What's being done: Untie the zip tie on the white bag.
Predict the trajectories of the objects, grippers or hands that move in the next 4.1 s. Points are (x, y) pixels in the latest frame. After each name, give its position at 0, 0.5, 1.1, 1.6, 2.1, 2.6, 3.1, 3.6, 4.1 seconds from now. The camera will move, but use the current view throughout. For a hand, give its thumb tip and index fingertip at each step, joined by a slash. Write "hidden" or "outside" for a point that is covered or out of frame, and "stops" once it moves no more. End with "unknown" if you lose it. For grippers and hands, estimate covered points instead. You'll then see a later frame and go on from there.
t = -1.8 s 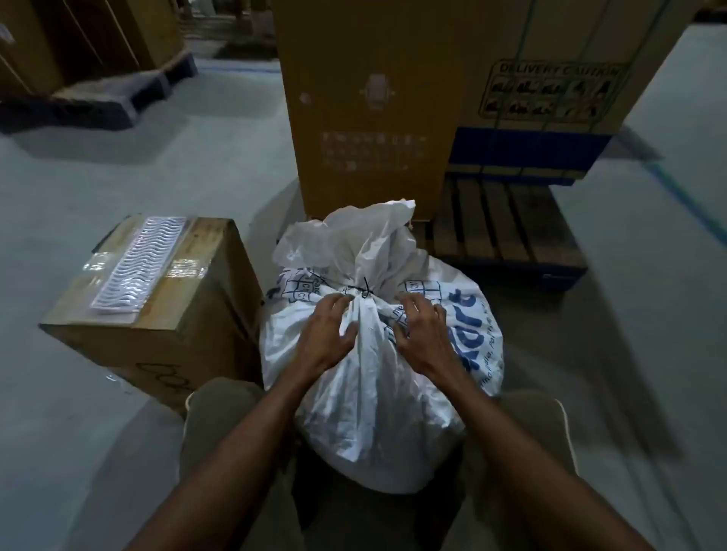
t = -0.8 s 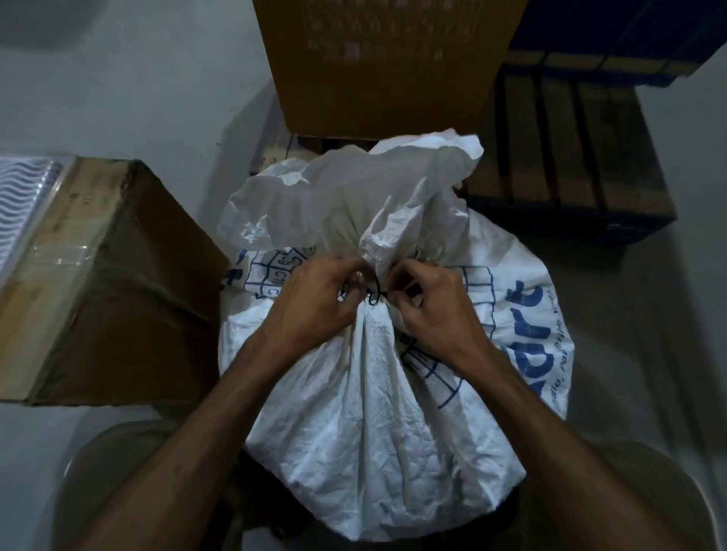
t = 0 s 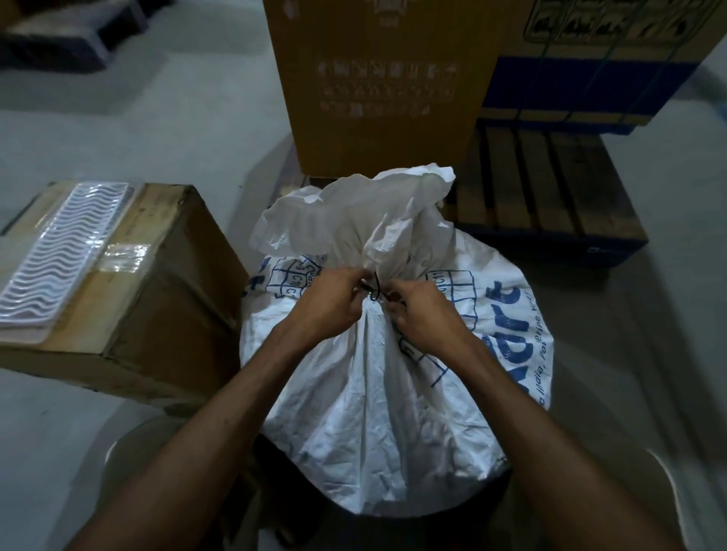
black zip tie: (376, 289) (384, 287) (390, 293) (382, 295) (372, 287) (357, 279) (357, 281) (368, 282) (384, 279)
left hand: (359, 291)/(372, 280) (381, 272)/(370, 273) (378, 281)/(380, 274) (367, 284)/(360, 287) (356, 267)/(346, 285) (327, 254)/(325, 261) (336, 281)/(350, 271) (356, 280)/(364, 273) (374, 287)/(376, 276)
right hand: (388, 306)/(380, 294) (399, 308)/(383, 288) (388, 311)/(393, 308) (386, 306)/(390, 305) (385, 297)/(386, 294) (372, 287)/(372, 277) (368, 284)/(376, 283) (392, 297)/(378, 284) (387, 285)/(386, 281)

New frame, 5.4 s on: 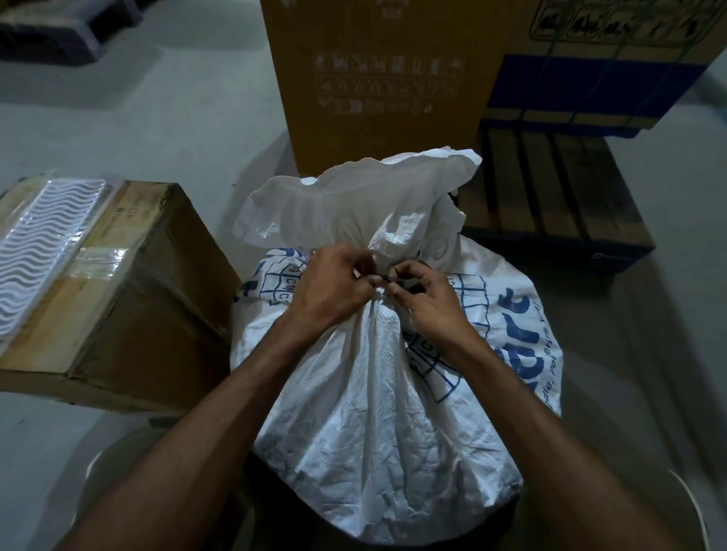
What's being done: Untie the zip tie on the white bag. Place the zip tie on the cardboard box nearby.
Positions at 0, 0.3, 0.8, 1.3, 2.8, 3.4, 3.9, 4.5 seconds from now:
black zip tie: (383, 279) (383, 269) (391, 270) (397, 280) (116, 316) (2, 251) (59, 233) (38, 252)
left hand: (380, 277)/(379, 276) (370, 266)/(367, 273) (366, 257)/(366, 256) (378, 274)/(386, 263) (44, 406)/(45, 391) outside outside/(10, 269) (99, 334)/(111, 314)
right hand: (388, 285)/(387, 283) (388, 285)/(387, 282) (391, 282)/(390, 280) (400, 280)/(398, 274) (144, 428)/(145, 432) outside (24, 283)/(22, 266) (151, 316)/(144, 298)

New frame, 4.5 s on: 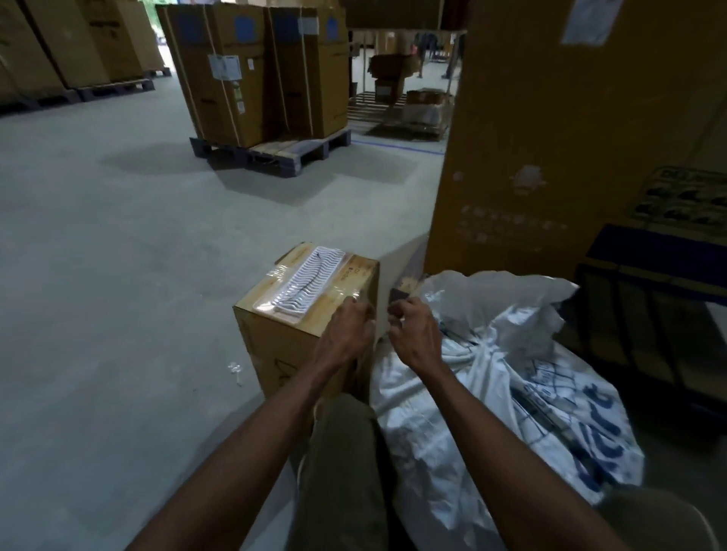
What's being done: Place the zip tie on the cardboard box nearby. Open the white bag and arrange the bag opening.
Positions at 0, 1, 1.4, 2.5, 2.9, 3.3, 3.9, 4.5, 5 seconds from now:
white woven sack with blue print: (498, 400) (495, 402) (495, 397) (510, 476) (505, 464) (507, 468) (500, 460) (500, 455) (492, 435)
left hand: (373, 320)/(375, 313) (501, 350)/(493, 337) (492, 344)/(493, 336) (510, 468)/(498, 434) (510, 493)/(514, 477) (467, 434)/(482, 447) (448, 473)/(460, 429) (504, 453)/(464, 442) (500, 429)/(466, 430)
right hand: (392, 319)/(389, 311) (509, 353)/(514, 352) (504, 342)/(514, 342) (506, 513)/(520, 497) (631, 494)/(577, 483) (546, 488)/(569, 477) (530, 511)/(533, 466) (531, 524)/(542, 503) (509, 446)/(503, 419)

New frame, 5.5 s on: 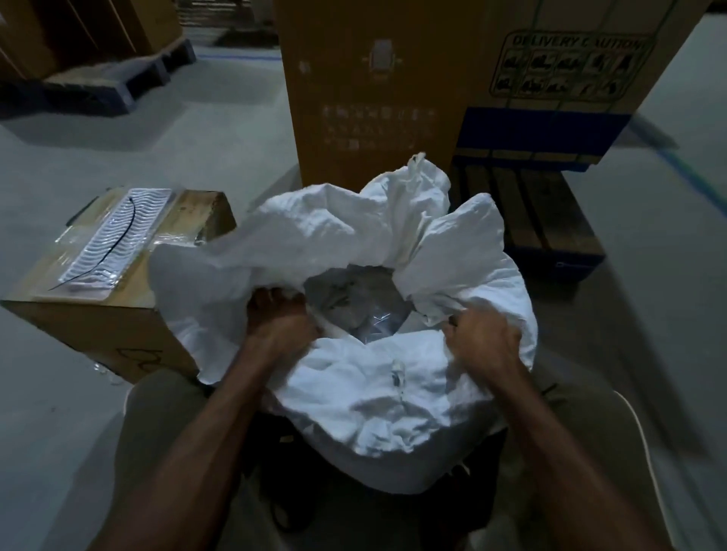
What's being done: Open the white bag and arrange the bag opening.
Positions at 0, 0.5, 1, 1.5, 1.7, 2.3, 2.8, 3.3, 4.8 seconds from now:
white woven sack with blue print: (361, 335) (363, 331) (365, 336) (368, 320) (367, 318) (366, 316) (364, 343) (368, 370) (378, 360)
left hand: (317, 333)/(291, 307) (339, 279)/(316, 232) (340, 279)/(334, 251) (401, 232)/(398, 204) (354, 212)/(339, 223) (362, 252)/(358, 222) (351, 280)/(346, 261) (331, 298)/(335, 296) (317, 299)/(306, 295)
right hand: (447, 326)/(460, 321) (410, 322)/(417, 303) (399, 286)/(404, 262) (388, 258)/(402, 221) (391, 253)/(397, 227) (414, 237)/(424, 204) (398, 272)/(405, 234) (414, 306)/(420, 307) (417, 271)/(415, 271)

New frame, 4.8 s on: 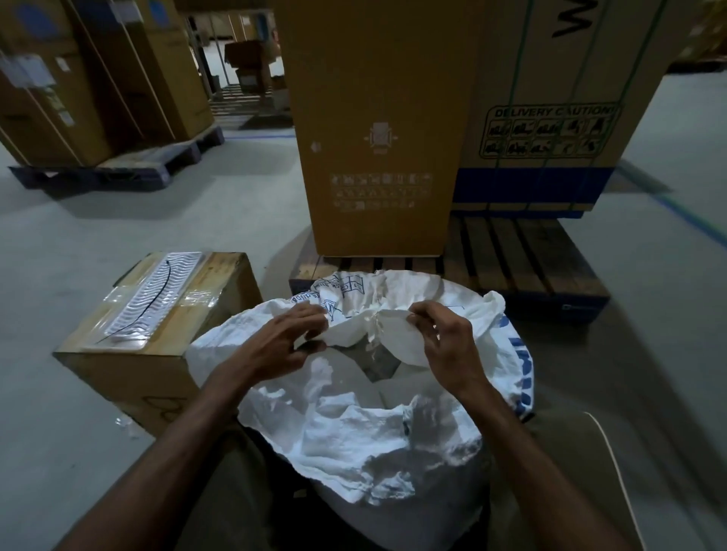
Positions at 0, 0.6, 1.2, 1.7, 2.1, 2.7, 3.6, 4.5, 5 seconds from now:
white woven sack with blue print: (381, 398) (374, 394) (369, 386) (371, 387) (373, 385) (371, 380) (370, 385) (377, 378) (377, 378)
left hand: (325, 343)/(315, 340) (361, 326)/(359, 301) (348, 311)/(346, 321) (358, 318)/(353, 277) (367, 313)/(374, 310) (372, 297)/(372, 300) (349, 311)/(357, 323) (366, 290)/(374, 304) (387, 305)/(376, 321)
right hand: (411, 314)/(410, 315) (415, 312)/(414, 324) (393, 306)/(398, 306) (404, 318)/(395, 308) (393, 308)/(393, 314) (422, 299)/(421, 317) (382, 323)/(393, 305) (404, 299)/(409, 298) (404, 292)/(411, 312)

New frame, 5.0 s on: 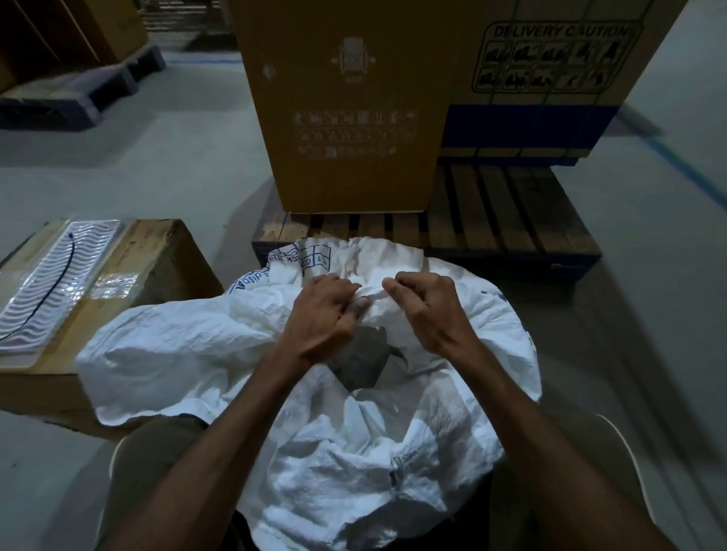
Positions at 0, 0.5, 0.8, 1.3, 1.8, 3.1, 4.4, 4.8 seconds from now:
white woven sack with blue print: (354, 392) (356, 391) (356, 389) (369, 420) (372, 406) (371, 422) (379, 423) (369, 420)
left hand: (365, 296)/(352, 314) (385, 312)/(372, 271) (376, 288)/(376, 301) (456, 288)/(461, 246) (451, 245)/(426, 239) (473, 254)/(487, 232) (450, 231)/(444, 255) (459, 222)/(450, 256)
right hand: (388, 278)/(397, 305) (402, 267)/(417, 307) (399, 282)/(407, 297) (467, 251)/(464, 281) (472, 286)/(512, 234) (533, 241)/(509, 254) (532, 297)/(545, 309) (499, 264)/(508, 300)

